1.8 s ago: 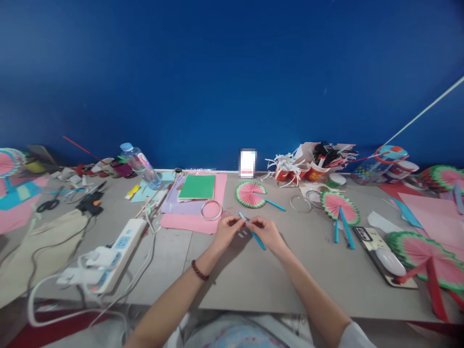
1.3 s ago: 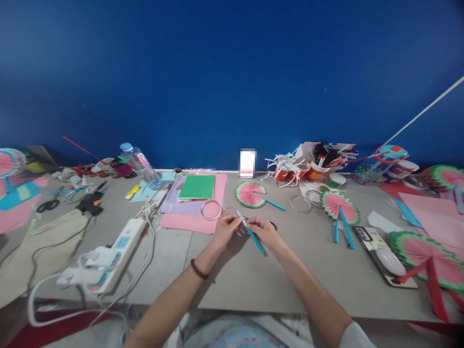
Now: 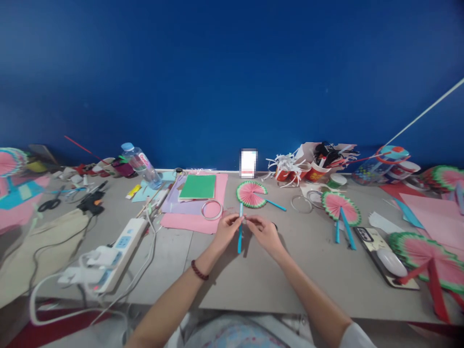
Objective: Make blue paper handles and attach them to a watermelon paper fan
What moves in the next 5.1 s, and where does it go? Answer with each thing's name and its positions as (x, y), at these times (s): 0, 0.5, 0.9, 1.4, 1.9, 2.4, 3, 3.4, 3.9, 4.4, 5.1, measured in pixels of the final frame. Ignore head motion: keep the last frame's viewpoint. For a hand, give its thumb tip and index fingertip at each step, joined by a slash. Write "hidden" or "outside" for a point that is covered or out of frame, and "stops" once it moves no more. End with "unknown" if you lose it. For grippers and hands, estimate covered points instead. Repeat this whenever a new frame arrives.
blue paper handle: (241, 230) (248, 221) (247, 219) (248, 218) (248, 219) (249, 219) (245, 218) (245, 217) (242, 214) (241, 222) (246, 226)
left hand: (246, 218)/(247, 217) (250, 224)/(252, 222) (248, 225)/(253, 224) (248, 226)/(254, 225) (246, 226)/(253, 224) (248, 225)/(253, 224) (248, 221)/(248, 217) (247, 218)/(246, 219) (243, 215)/(246, 219) (245, 217)/(247, 220) (251, 224)/(250, 219)
right hand: (248, 222)/(245, 222) (252, 221)/(248, 218) (252, 222)/(245, 220) (253, 221)/(247, 221) (254, 223)/(245, 222) (255, 220)/(251, 220) (283, 191)/(281, 190) (291, 166)/(291, 166) (295, 169)/(295, 161) (249, 221)/(244, 220) (252, 222)/(245, 219)

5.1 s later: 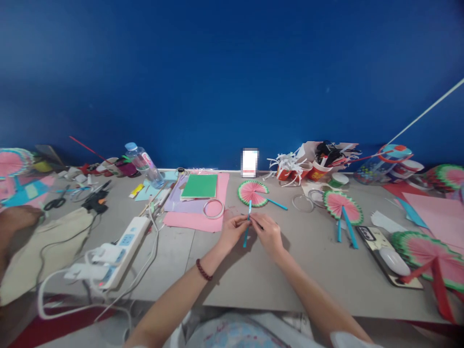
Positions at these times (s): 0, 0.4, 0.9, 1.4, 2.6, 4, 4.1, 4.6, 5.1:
blue paper handle: (248, 224) (249, 215) (249, 214) (250, 215) (252, 217) (246, 217) (247, 217) (248, 222) (266, 207)
right hand: (254, 220)/(247, 217) (254, 221)/(246, 218) (255, 222)/(247, 219) (255, 220)/(249, 218) (259, 218)/(255, 219) (296, 165)/(291, 161) (290, 171)/(285, 168) (248, 225)/(251, 218) (268, 210)/(266, 210)

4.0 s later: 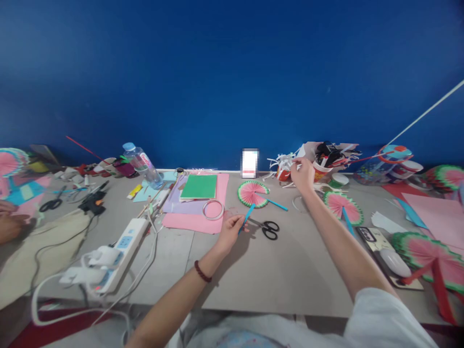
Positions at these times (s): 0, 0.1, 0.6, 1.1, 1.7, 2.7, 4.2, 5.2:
blue paper handle: (246, 218) (247, 219) (248, 223) (266, 208) (278, 194) (266, 193) (261, 191) (267, 183)
watermelon paper fan: (253, 194) (253, 194) (253, 194) (253, 194) (254, 192) (249, 196) (249, 194) (248, 185)
left hand: (247, 217)/(249, 219) (247, 217)/(248, 218) (249, 220)/(245, 216) (252, 222)/(253, 219) (267, 210)/(269, 201) (261, 212)/(260, 203) (250, 195)/(249, 190) (248, 187)/(247, 183)
right hand: (296, 165)/(291, 161) (290, 171)/(285, 169) (248, 227)/(251, 219) (268, 211)/(266, 211) (274, 202)/(272, 201) (264, 196)/(263, 196) (268, 193)/(262, 191) (271, 188)/(267, 186)

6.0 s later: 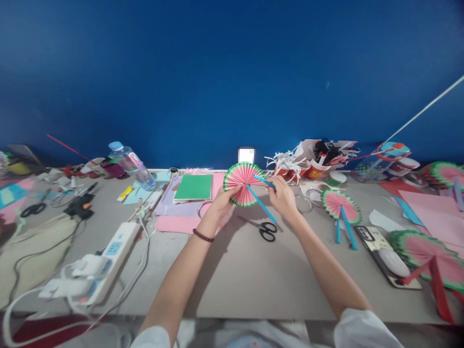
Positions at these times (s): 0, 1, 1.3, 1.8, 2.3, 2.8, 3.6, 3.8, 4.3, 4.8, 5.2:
blue paper handle: (265, 182) (266, 181) (263, 184) (260, 185) (262, 183) (258, 185) (255, 187) (256, 186) (270, 180) (285, 171) (286, 170)
watermelon paper fan: (244, 184) (245, 183) (243, 182) (241, 181) (241, 181) (239, 179) (239, 179) (240, 180) (248, 185) (254, 188) (254, 190)
left hand: (243, 186)/(241, 182) (243, 185)/(241, 182) (241, 182)/(240, 181) (240, 183)/(237, 181) (241, 184)/(238, 181) (240, 183)/(237, 181) (239, 182)/(236, 179) (240, 183)/(237, 180) (250, 191)/(249, 187) (252, 194)/(254, 193) (252, 195)/(252, 192)
right hand: (271, 187)/(264, 183) (270, 187)/(265, 184) (268, 189)/(263, 186) (265, 191)/(260, 187) (265, 188)/(261, 186) (264, 188)/(257, 184) (259, 190)/(254, 188) (259, 190)/(254, 188) (265, 185)/(265, 181) (268, 184)/(278, 176) (271, 187)/(280, 175)

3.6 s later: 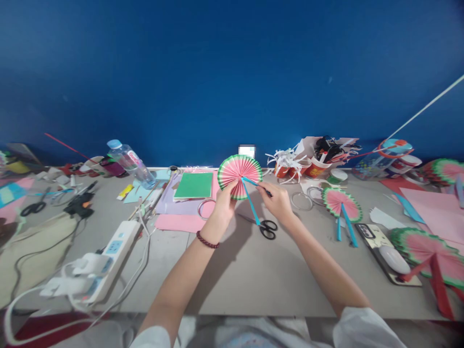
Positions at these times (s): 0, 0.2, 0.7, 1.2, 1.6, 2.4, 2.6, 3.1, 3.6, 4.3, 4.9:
blue paper handle: (255, 185) (256, 184) (271, 178) (285, 169) (287, 168) (283, 168) (287, 168) (274, 176) (267, 179) (264, 182) (260, 183)
watermelon paper fan: (239, 177) (240, 178) (249, 183) (254, 186) (254, 188) (251, 187) (250, 180) (241, 178) (238, 181) (236, 178) (235, 177)
left hand: (240, 180)/(236, 177) (240, 181)/(237, 178) (250, 189)/(249, 186) (253, 193)/(254, 191) (252, 194)/(253, 190) (241, 187)/(242, 183) (233, 178)/(236, 181) (236, 176)/(229, 168) (233, 177)/(220, 168) (234, 178)/(226, 172) (234, 178)/(231, 178)
right hand: (259, 188)/(254, 186) (259, 188)/(254, 186) (266, 183)/(265, 179) (269, 182)/(278, 173) (272, 184)/(281, 173) (272, 184)/(278, 173) (273, 180)/(280, 174) (260, 185)/(269, 180) (253, 190)/(261, 183) (251, 191)/(257, 185) (249, 194)/(255, 185)

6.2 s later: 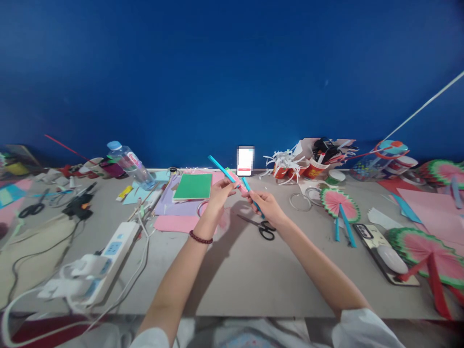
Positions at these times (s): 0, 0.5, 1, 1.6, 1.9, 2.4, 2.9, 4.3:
right hand: (250, 192)/(243, 197) (245, 199)/(245, 200) (246, 196)/(247, 202) (247, 196)/(250, 204) (246, 195)/(250, 204) (246, 195)/(251, 206) (246, 194)/(251, 205) (250, 194)/(250, 199)

